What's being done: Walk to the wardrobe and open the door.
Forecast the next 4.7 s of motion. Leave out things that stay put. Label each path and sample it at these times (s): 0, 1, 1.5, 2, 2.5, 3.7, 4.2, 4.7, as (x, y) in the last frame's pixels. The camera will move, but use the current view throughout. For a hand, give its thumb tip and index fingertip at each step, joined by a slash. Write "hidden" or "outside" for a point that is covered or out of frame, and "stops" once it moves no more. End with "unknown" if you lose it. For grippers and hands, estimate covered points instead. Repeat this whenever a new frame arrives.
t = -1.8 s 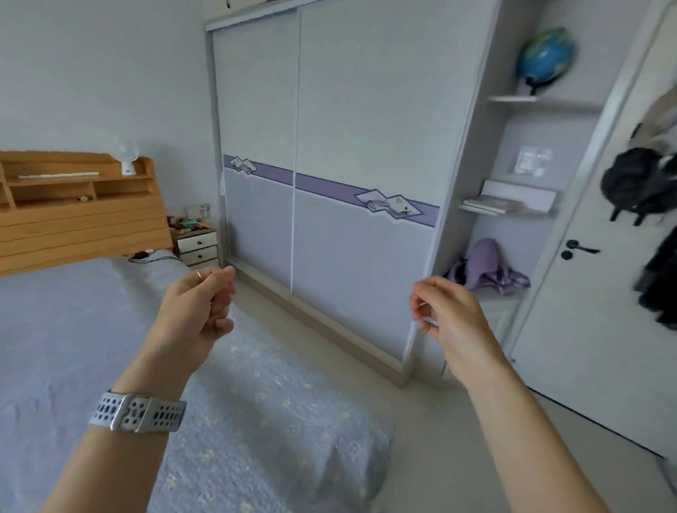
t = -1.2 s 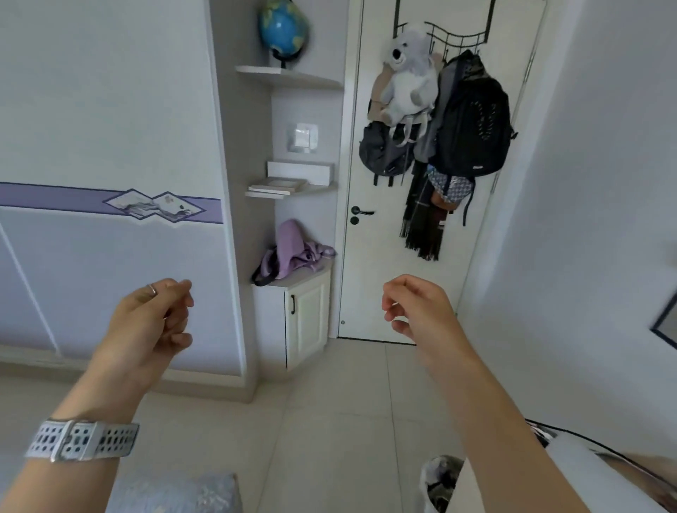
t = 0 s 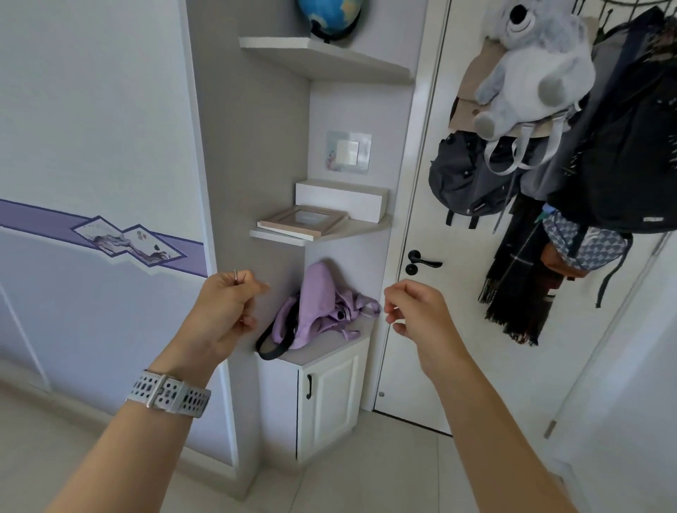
white sliding wardrobe door with purple stripe: (95, 206) (95, 206) (95, 206) (95, 206) (95, 206) (123, 161) (88, 148) (68, 137)
left hand: (268, 287)/(239, 299) (54, 231)/(17, 239) outside (14, 196)/(10, 201) (92, 159)/(89, 145) (138, 143)/(127, 114) (101, 118)/(97, 95) (109, 113)/(99, 79)
right hand: (386, 297)/(387, 307) (149, 226)/(147, 230) (52, 215)/(53, 219) (55, 192)/(55, 197) (104, 166)/(100, 171) (148, 143)/(161, 118) (104, 136)/(118, 115) (84, 177)/(87, 155)

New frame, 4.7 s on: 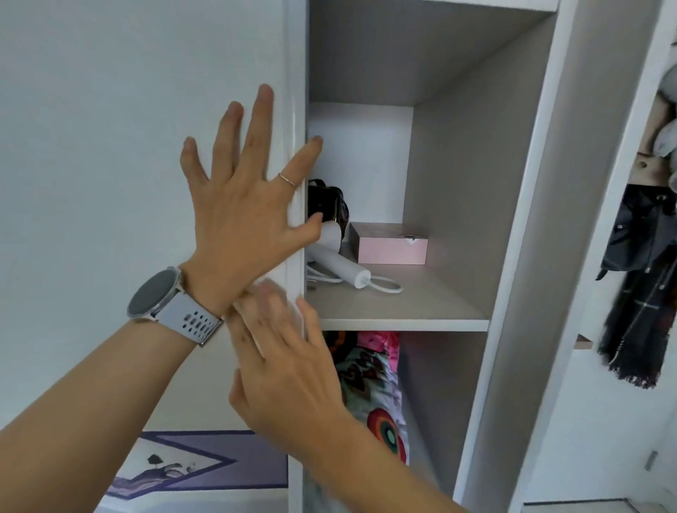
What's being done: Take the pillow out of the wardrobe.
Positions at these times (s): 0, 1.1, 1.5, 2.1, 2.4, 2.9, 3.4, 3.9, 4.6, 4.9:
white sliding wardrobe door with purple stripe: (143, 259) outside outside (97, 464) stops
colorful peacock-patterned pillow: (368, 402) (368, 402) (368, 402) (368, 402) (368, 402) (304, 406) (307, 423) (305, 420) outside outside
left hand: (319, 207)/(312, 133) (142, 269)/(98, 181) (140, 285)/(78, 205) (292, 385)/(278, 341) (298, 370)/(275, 340) (288, 377)/(263, 364) (284, 380)/(266, 376) (293, 401)/(280, 380) (253, 470)/(237, 442) outside
right hand: (247, 361)/(241, 303) (331, 359)/(349, 298) (325, 370)/(347, 308) (327, 407)/(365, 352) (347, 380)/(383, 351) (361, 388)/(402, 389) (363, 393)/(402, 401) (359, 409)/(372, 398) (377, 478)/(394, 441) outside/(414, 481)

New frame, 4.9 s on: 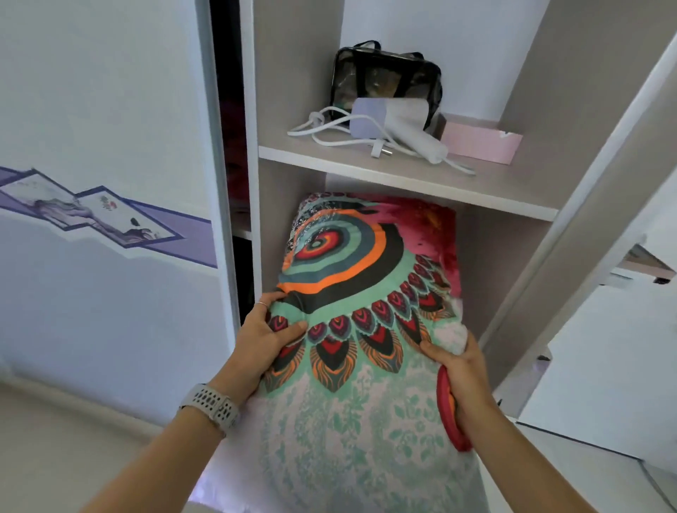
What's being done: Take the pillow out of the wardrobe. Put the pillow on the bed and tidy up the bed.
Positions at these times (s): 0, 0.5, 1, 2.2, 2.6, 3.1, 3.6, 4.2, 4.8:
colorful peacock-patterned pillow: (358, 354) (402, 445) (307, 506) outside outside outside hidden hidden hidden
left hand: (305, 328)/(290, 302) (306, 442)/(269, 386) outside outside outside unknown
right hand: (416, 349)/(435, 321) (466, 429)/(487, 373) outside/(408, 434) outside outside outside unknown

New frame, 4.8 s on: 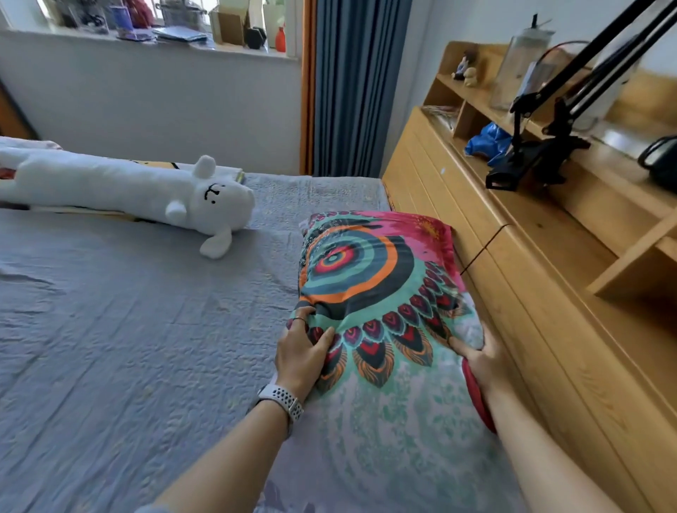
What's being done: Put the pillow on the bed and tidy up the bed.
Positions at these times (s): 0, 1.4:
colorful peacock-patterned pillow: (389, 349) (387, 369)
left hand: (333, 330)/(316, 314) (390, 345)/(375, 312)
right hand: (448, 339)/(461, 312) (397, 344)/(416, 321)

